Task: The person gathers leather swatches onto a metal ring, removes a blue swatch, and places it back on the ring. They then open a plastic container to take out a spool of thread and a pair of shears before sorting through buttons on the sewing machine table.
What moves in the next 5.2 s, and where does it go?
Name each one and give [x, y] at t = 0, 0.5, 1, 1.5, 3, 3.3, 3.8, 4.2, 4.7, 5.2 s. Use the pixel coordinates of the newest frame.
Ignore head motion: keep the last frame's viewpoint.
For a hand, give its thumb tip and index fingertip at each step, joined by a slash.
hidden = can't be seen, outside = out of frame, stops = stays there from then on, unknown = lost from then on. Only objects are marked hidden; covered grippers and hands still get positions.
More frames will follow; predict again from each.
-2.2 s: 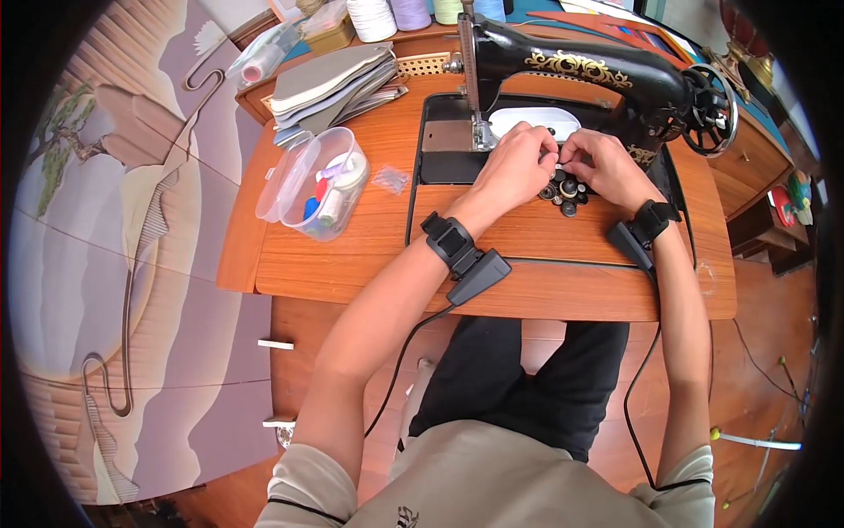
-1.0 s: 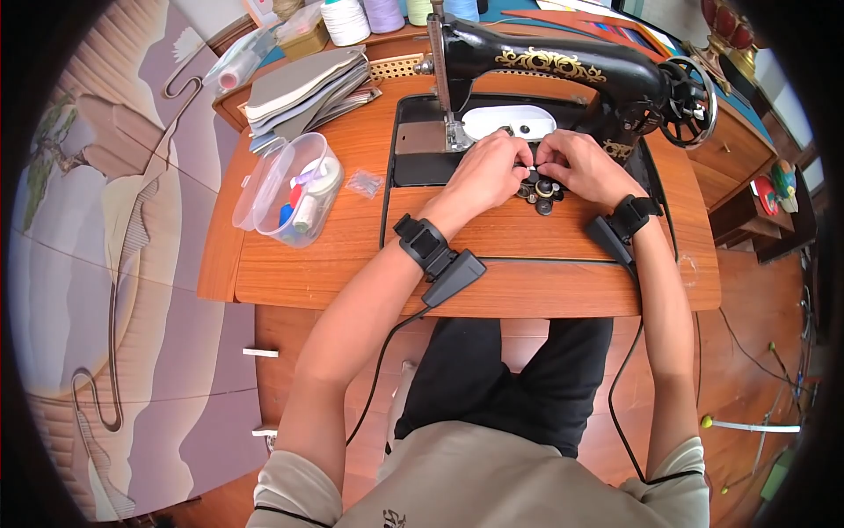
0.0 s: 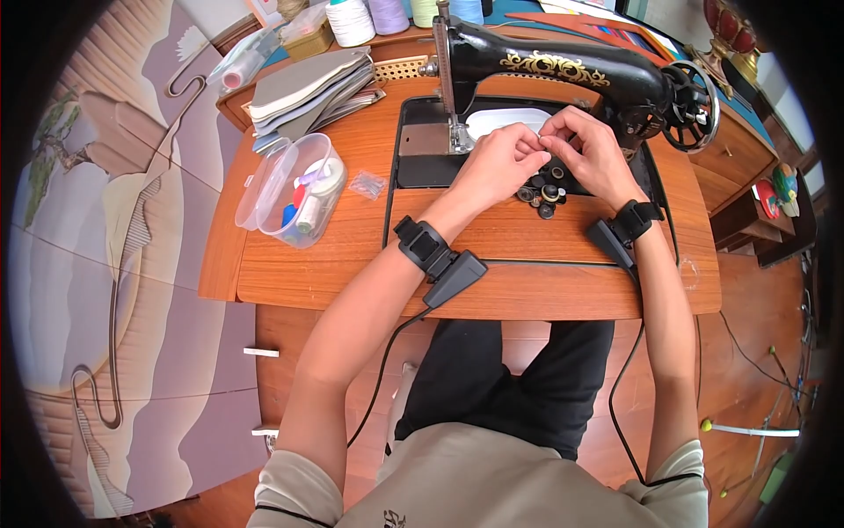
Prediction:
small black button: hidden hidden hidden hidden hidden hidden hidden hidden [506, 119] [511, 139]
left hand: [544, 157]/[535, 153] [540, 159]/[532, 157] [538, 165]/[531, 161] [539, 168]/[532, 162] [533, 170]/[528, 159] [527, 183]/[522, 170] [520, 175]/[519, 171] [527, 158]/[529, 155] [512, 134]/[516, 113] [505, 149]/[515, 130]
right hand: [547, 140]/[549, 135] [544, 145]/[545, 140] [545, 154]/[544, 147] [545, 154]/[544, 149] [552, 152]/[546, 136] [548, 172]/[539, 151] [553, 171]/[550, 161] [553, 143]/[552, 134] [544, 169]/[548, 160] [545, 185]/[547, 175]

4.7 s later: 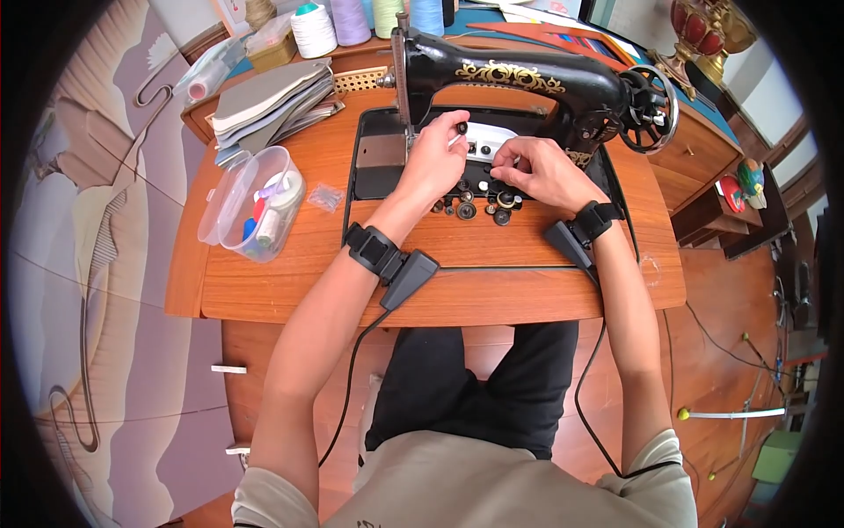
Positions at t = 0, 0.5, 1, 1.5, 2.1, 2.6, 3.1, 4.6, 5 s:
small black button: [462, 128] [467, 148] hidden hidden hidden hidden hidden hidden hidden
left hand: [468, 143]/[472, 122] [461, 158]/[471, 139] [461, 164]/[470, 159] [459, 171]/[466, 169] [455, 174]/[467, 166] [462, 180]/[472, 174] stops
right hand: [500, 176]/[504, 167] [500, 191]/[503, 182] [510, 143]/[513, 140] [507, 158]/[503, 143] [487, 193]/[476, 159] [488, 193]/[476, 159] stops

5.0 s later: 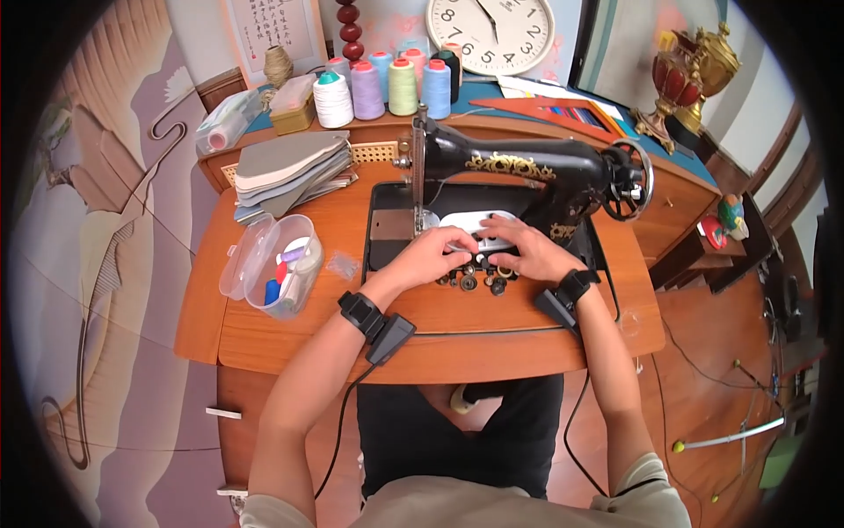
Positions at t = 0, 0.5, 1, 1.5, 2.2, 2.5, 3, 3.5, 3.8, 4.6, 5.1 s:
left hand: [470, 257]/[475, 251] [470, 255]/[476, 251] [469, 255]/[476, 251] [451, 233]/[457, 232] [438, 250]/[428, 245] [439, 250]/[428, 248] [434, 251]/[419, 246] [428, 247]/[411, 245] [436, 252]/[420, 250] [443, 232]/[425, 239] [439, 237]/[425, 240]
right hand: [492, 263]/[482, 235] [493, 258]/[484, 230] [491, 258]/[483, 233] [493, 262]/[481, 236] [492, 261]/[482, 237] [493, 254]/[484, 235] [503, 237]/[501, 233] [514, 243]/[519, 236] [508, 251]/[515, 242] [514, 230]/[516, 232] [514, 231]/[517, 224]

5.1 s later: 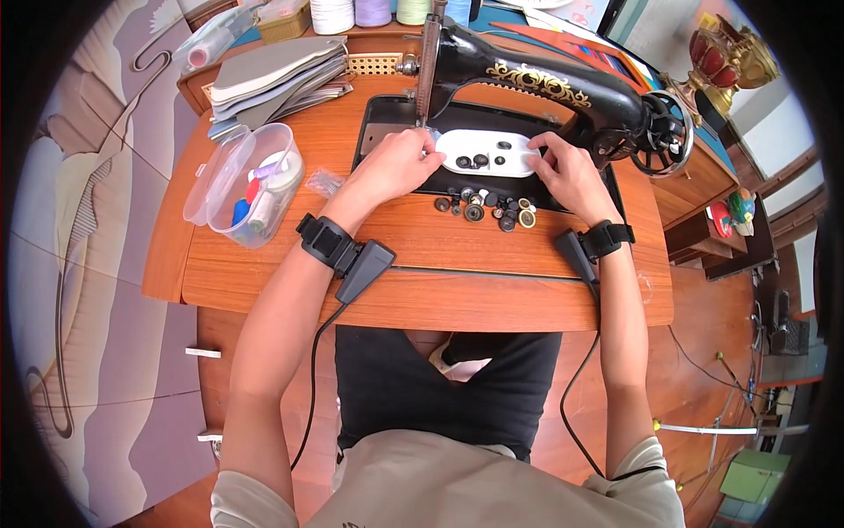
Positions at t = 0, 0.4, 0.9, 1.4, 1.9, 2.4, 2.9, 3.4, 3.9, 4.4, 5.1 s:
white oval divided tray: [487, 153] [489, 165] [504, 174] [504, 158] [499, 144] stops
pile of assorted buttons: [485, 207] [485, 207] [485, 207] [485, 207] [495, 224] [492, 234] [494, 213] [511, 207] [511, 211] stops
left hand: [443, 158]/[426, 161] [443, 158]/[427, 155] [457, 165]/[450, 171] [474, 188]/[467, 163] unknown
right hand: [533, 162]/[535, 155] [530, 161]/[535, 159] [533, 168]/[534, 167] [515, 262]/[536, 202] [496, 246]/[523, 189] [498, 258]/[514, 198] [512, 246]/[505, 192] [519, 239]/[521, 195] [518, 231]/[517, 199] [517, 226]/[518, 210] [515, 224]/[507, 201]

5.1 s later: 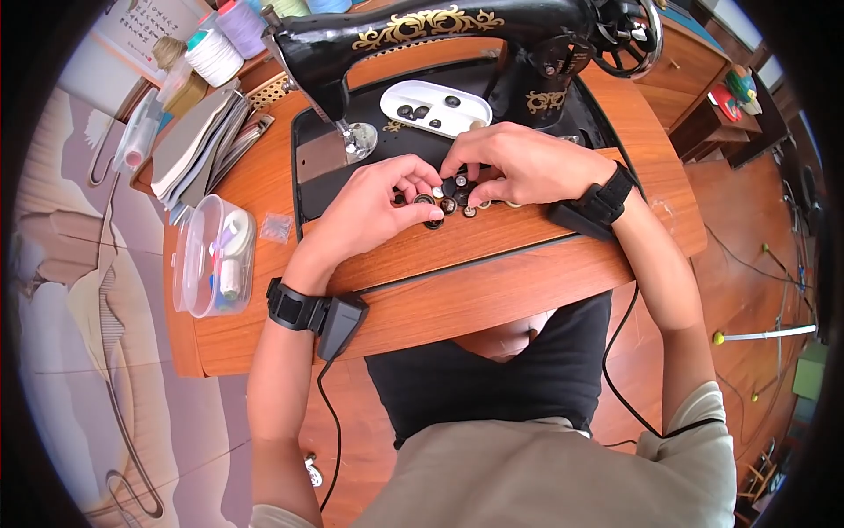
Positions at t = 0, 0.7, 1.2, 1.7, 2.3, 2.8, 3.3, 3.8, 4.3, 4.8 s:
white oval divided tray: [437, 108] [437, 108] [437, 108] [435, 108] [432, 130] [438, 131] [437, 132] [442, 136] stops
gold-rimmed button: [512, 195] [512, 195] [512, 195] [512, 195] [512, 195] [517, 193] [497, 198] [464, 158] stops
left hand: [438, 215]/[437, 187] [435, 211]/[437, 174] [431, 194]/[439, 164] [417, 168]/[425, 151] [407, 169]/[419, 148] [426, 185]/[432, 164] [424, 188]/[426, 168] [423, 182]/[424, 165] [431, 199]/[426, 188] [432, 213]/[425, 198]
right hand: [473, 197]/[456, 175] [472, 199]/[460, 176] [476, 207]/[464, 186] [470, 162]/[458, 134] [467, 170]/[452, 165] [515, 199]/[519, 168] [495, 216]/[497, 198] [469, 134]/[466, 127] [490, 194]/[494, 179] [495, 204]/[501, 193]

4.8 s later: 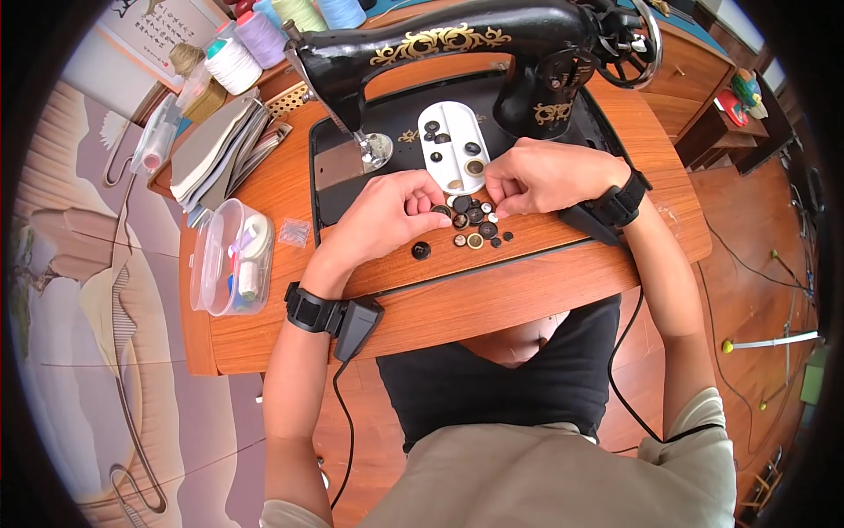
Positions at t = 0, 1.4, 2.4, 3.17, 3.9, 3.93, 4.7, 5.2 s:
large dark round button: [440, 211] [444, 153] stops
left hand: [444, 221]/[438, 206] [421, 174]/[421, 171] [429, 178]/[427, 176] [425, 176]/[429, 166] [425, 184]/[426, 177] [424, 183]/[424, 177] [422, 200]/[431, 188] [435, 207]/[447, 191]
right hand: [504, 212]/[510, 201] [492, 130]/[488, 124] [488, 116]/[467, 103] [471, 106]/[475, 108] [480, 112]/[471, 113] [479, 117]/[471, 118] [480, 139]/[476, 129] [477, 139]/[474, 125]

